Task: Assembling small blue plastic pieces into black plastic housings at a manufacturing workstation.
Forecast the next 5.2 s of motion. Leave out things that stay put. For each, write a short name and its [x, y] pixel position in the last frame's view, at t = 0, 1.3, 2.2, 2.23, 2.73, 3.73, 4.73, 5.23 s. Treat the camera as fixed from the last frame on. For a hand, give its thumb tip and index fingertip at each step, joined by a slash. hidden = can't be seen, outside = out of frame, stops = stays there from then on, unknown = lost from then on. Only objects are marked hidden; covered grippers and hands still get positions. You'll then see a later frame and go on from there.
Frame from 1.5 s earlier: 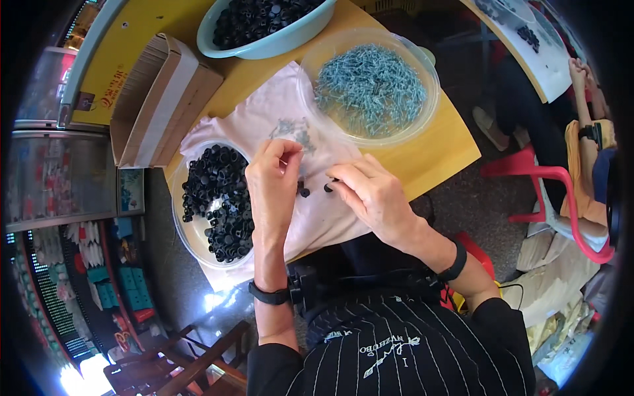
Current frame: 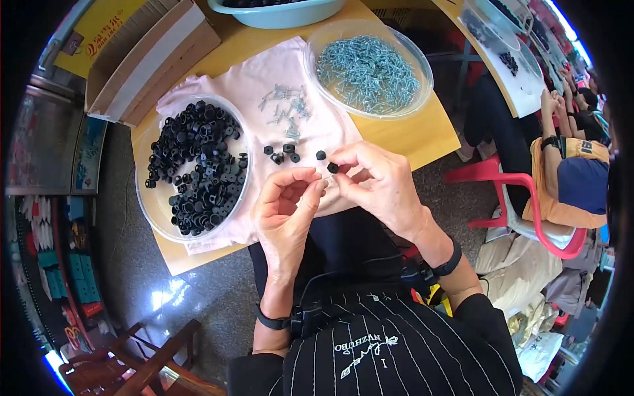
black plastic cap: [333, 167] [334, 201] [340, 176] [339, 176] [337, 177] [321, 184] [334, 185] [344, 184]
black plastic housing: [276, 157] [276, 157] [276, 157] [276, 157] [281, 163] [295, 178] [314, 197] [319, 200]
small pale blue plastic pin: [326, 181] [328, 199] [333, 180] [332, 180] [330, 181] [314, 188] [327, 192] [334, 192]
left hand: [319, 185]/[308, 170] [322, 209]/[326, 187] [290, 176]/[283, 163] [289, 176]/[282, 162] [278, 173]/[272, 161] [296, 188]/[285, 171] [310, 205]/[302, 185] [317, 214]/[309, 193]
right hand: [339, 176]/[339, 160] [338, 207]/[342, 195] [346, 184]/[339, 170] [346, 185]/[339, 170] [343, 185]/[338, 173] [325, 194]/[321, 181] [349, 192]/[335, 175] [360, 189]/[343, 174]

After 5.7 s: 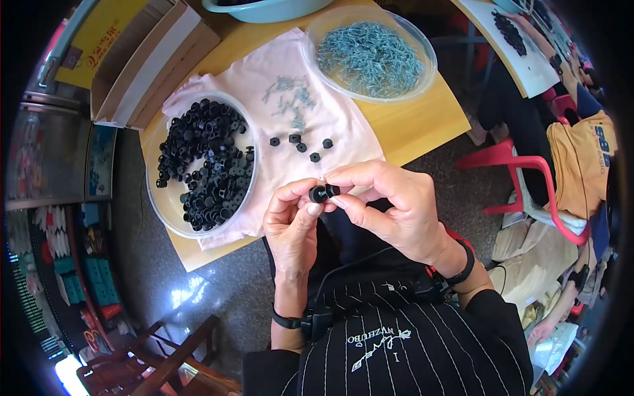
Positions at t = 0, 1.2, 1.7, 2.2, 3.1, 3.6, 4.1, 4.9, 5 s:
black plastic cap: [333, 190] [339, 186] [336, 183] [346, 184] [347, 172] [364, 86] hidden hidden hidden
black plastic housing: [318, 194] [332, 191] [333, 189] [344, 189] [343, 176] [359, 87] hidden hidden hidden
black plastic cap: [301, 148] [301, 148] [301, 148] [301, 148] [301, 148] [301, 148] [303, 148] [329, 161] [336, 149]
left hand: [315, 206]/[307, 182] [328, 204]/[323, 189] [331, 203]/[323, 193] [342, 201]/[337, 192] [340, 188]/[333, 179] [301, 185]/[300, 171] [306, 164]/[300, 153] [329, 176]/[317, 156] [321, 167]/[313, 148]
right hand: [340, 202]/[337, 182] [351, 198]/[344, 181] [344, 201]/[343, 180] [353, 194]/[353, 177] [353, 182]/[351, 160] [361, 96]/[365, 82] outside [343, 158]/[328, 160] [346, 158]/[332, 153]

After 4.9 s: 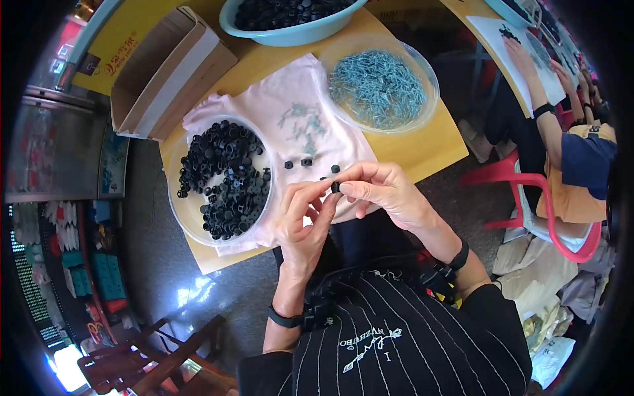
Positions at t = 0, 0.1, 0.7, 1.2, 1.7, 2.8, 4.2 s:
black plastic cap: [336, 187] [342, 176] [347, 172] [347, 168] [348, 163] [346, 177] [349, 202]
left hand: [335, 198]/[326, 181] [329, 188]/[322, 172] [314, 164]/[307, 162] [308, 161]/[306, 160] [310, 163]/[305, 161] [316, 181]/[320, 188] [338, 217]/[332, 218]
right hand: [348, 184]/[335, 184] [350, 183]/[339, 177] [355, 182]/[358, 173] [353, 177]/[353, 167] [353, 171]/[350, 162] [340, 163]/[339, 156] [360, 192]/[350, 197]

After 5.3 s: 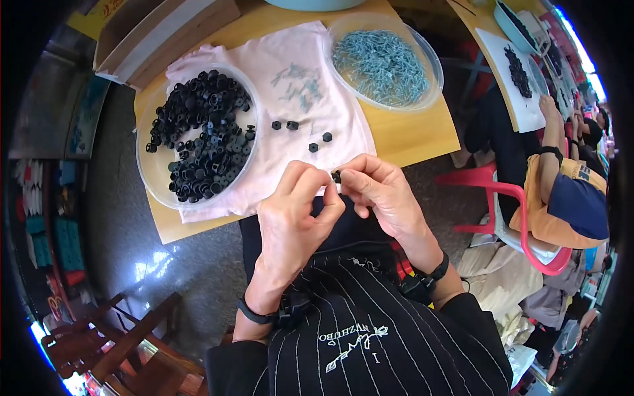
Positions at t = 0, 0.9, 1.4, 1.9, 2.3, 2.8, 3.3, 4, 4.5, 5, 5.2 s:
black plastic cap: [337, 176] [347, 157] [346, 164] [340, 177] [349, 176] [332, 180] [329, 178] [323, 176] [323, 172] stops
black plastic housing: [292, 125] [292, 125] [316, 150] [319, 180] [325, 186] [314, 181] [320, 178] [318, 179] [319, 177] [319, 172] [322, 172]
small pale blue plastic pin: [332, 181] [339, 161] [337, 167] [329, 181] [339, 180] hidden hidden hidden hidden hidden hidden
left hand: [325, 186]/[323, 187] [295, 141]/[284, 124] [314, 164]/[307, 142] [315, 192]/[308, 170] [315, 194]/[312, 175] [300, 191]/[300, 169] [309, 190]/[304, 168] [306, 191]/[304, 171] [313, 190]/[307, 171] [314, 184]/[306, 168] [317, 184]/[311, 172]
right hand: [350, 176]/[339, 176] [352, 165]/[348, 156] [352, 174]/[347, 160] [352, 183]/[339, 170] [360, 183]/[348, 172] [341, 194]/[335, 177] [336, 193]/[341, 177] [341, 188]/[335, 166] [338, 180]/[335, 165] [329, 187]/[330, 160] [332, 183]/[332, 158]

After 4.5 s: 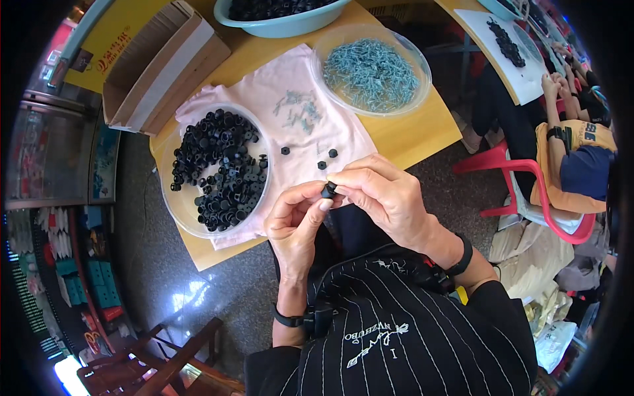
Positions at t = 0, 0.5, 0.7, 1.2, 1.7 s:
black plastic cap: [331, 186] [330, 182] [333, 182] [342, 183] [350, 171]
black plastic housing: [327, 192] [326, 187] [330, 187] [340, 187] [349, 175]
left hand: [326, 204]/[317, 187] [325, 198]/[316, 185] [328, 198]/[320, 188] [338, 199]/[330, 192] [344, 184]/[331, 163]
right hand: [345, 191]/[339, 179] [339, 199]/[334, 175] [341, 195]/[336, 172] [349, 196]/[345, 178] [355, 180]/[354, 161]

